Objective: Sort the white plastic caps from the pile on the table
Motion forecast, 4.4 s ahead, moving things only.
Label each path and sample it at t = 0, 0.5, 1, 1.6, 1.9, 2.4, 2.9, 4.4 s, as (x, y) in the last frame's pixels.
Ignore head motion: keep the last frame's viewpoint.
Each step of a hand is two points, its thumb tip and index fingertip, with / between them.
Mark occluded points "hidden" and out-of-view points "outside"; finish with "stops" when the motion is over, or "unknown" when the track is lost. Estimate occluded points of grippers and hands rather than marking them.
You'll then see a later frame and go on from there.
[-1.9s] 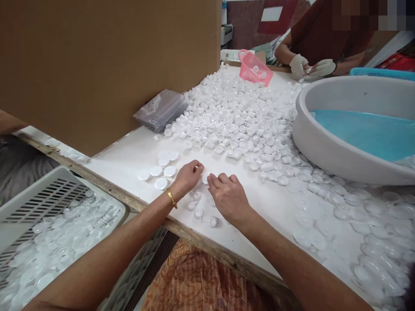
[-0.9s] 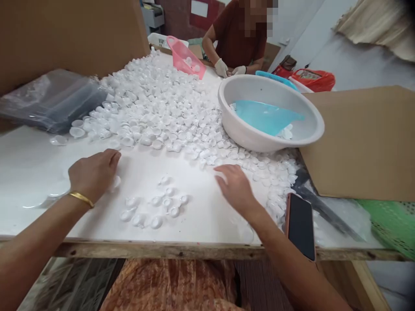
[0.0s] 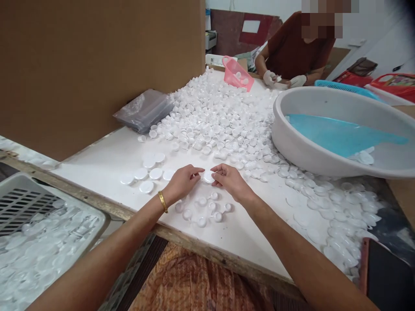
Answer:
white plastic cap: (208, 176) (207, 179) (196, 177) (183, 173) (176, 172) (170, 171) stops
white plastic cap: hidden hidden hidden hidden hidden (260, 199) (211, 180) hidden
left hand: (200, 175)/(205, 171) (204, 159)/(207, 159) (217, 164)/(223, 148) (206, 157)/(203, 149) (184, 151)/(180, 150) (218, 193)/(218, 190) (211, 173)/(209, 178) (228, 163)/(233, 151)
right hand: (213, 175)/(211, 172) (208, 176)/(207, 174) (214, 179)/(211, 173) (253, 186)/(246, 183) (295, 197)/(296, 190) (266, 190)/(260, 186) (216, 172)/(212, 167) (223, 182)/(222, 177)

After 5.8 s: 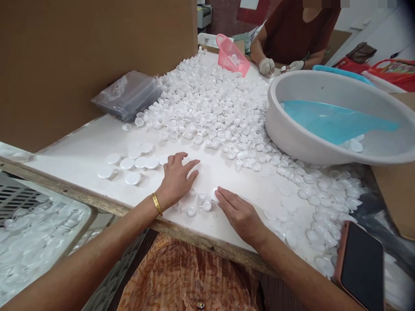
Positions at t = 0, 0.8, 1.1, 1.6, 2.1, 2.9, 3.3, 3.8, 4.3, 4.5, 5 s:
white plastic cap: (215, 194) hidden hidden (213, 181) (224, 170) (233, 179) (234, 183) (198, 170) (168, 158) stops
left hand: (196, 171)/(199, 162) (235, 162)/(240, 151) (235, 162)/(240, 153) (224, 152)/(229, 149) (229, 169)/(232, 166) (242, 185)/(243, 175) (244, 192)/(245, 184) (188, 161)/(189, 155) (181, 184)/(183, 177) (186, 187)/(189, 178) (192, 170)/(197, 169)
right hand: (225, 208)/(214, 193) (216, 193)/(211, 187) (218, 193)/(210, 185) (217, 190)/(212, 178) (227, 181)/(236, 162) (246, 179)/(242, 174) (249, 185)/(242, 179) (224, 194)/(221, 179) (270, 192)/(269, 190) (263, 194)/(261, 191) (207, 173)/(203, 170)

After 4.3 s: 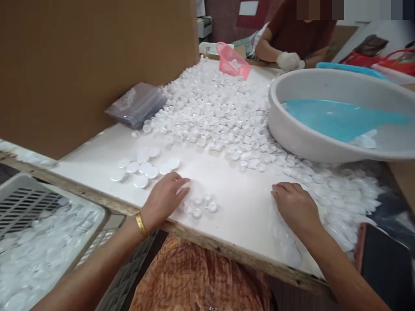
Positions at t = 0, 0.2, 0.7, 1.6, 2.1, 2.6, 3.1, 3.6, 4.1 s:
left hand: (185, 185)/(188, 179) (190, 188)/(193, 179) (195, 171)/(201, 171) (201, 177)/(198, 177) (207, 151)/(208, 149) (213, 156)/(215, 144) (213, 157)/(217, 146) (194, 153)/(191, 143) (191, 202)/(192, 187)
right hand: (276, 191)/(275, 190) (268, 193)/(267, 190) (210, 174)/(206, 171) (201, 177)/(201, 175) (202, 175)/(201, 177) (207, 181)/(203, 180) (208, 180)/(204, 180) (277, 186)/(276, 190) (270, 207)/(272, 206)

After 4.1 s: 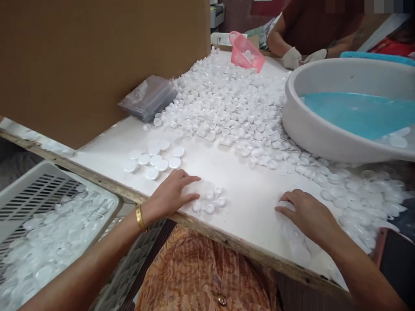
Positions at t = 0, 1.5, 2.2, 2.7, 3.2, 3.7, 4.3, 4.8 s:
white plastic cap: hidden (214, 171) (210, 174) hidden hidden hidden (175, 167) (175, 167)
left hand: (201, 195)/(202, 180) (199, 171)/(204, 167) (209, 157)/(209, 155) (225, 149)/(231, 135) (225, 147)/(229, 134) (190, 144)/(189, 141) (202, 185)/(204, 181) (206, 187)/(206, 187)
right hand: (280, 205)/(282, 204) (214, 167)/(214, 164) (211, 169)/(211, 168) (223, 175)/(220, 172) (231, 170)/(225, 169) (284, 206)/(287, 205) (210, 192)/(205, 194) (210, 196)/(207, 193)

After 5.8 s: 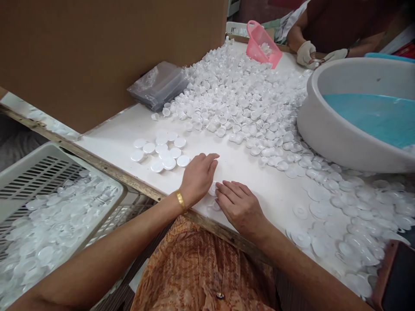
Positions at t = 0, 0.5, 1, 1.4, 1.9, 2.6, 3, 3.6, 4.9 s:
left hand: (215, 162)/(219, 158) (227, 168)/(232, 158) (225, 165)/(234, 149) (227, 167)/(238, 150) (225, 148)/(225, 136) (235, 154)/(246, 160) (227, 152)/(239, 160) (223, 161)/(223, 155) (196, 149)/(189, 146)
right hand: (221, 201)/(214, 193) (223, 196)/(224, 184) (220, 192)/(221, 185) (221, 187)/(221, 183) (232, 186)/(232, 178) (237, 194)/(241, 176) (232, 190)/(231, 178) (220, 192)/(218, 184) (330, 216)/(321, 211)

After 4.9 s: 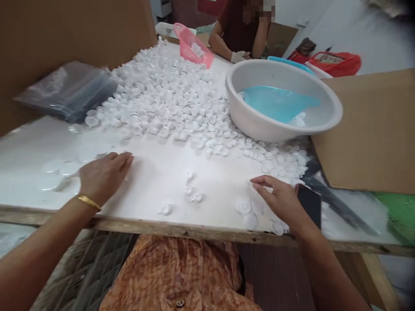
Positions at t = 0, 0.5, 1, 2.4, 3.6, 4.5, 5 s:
white plastic cap: hidden hidden hidden (178, 172) (165, 174) (132, 175) (132, 175)
white plastic cap: hidden hidden hidden hidden hidden (189, 174) (175, 173)
left hand: (134, 158)/(130, 157) (132, 162)/(132, 157) (185, 177)/(190, 170) (175, 170)/(177, 169) (167, 152)/(170, 147) (177, 179)/(181, 171) (166, 170)/(174, 166)
right hand: (258, 185)/(253, 183) (254, 195)/(252, 196) (202, 168)/(198, 168) (183, 178)/(175, 175) (210, 178)/(204, 169) (190, 171)/(190, 168) (176, 170)/(177, 169)

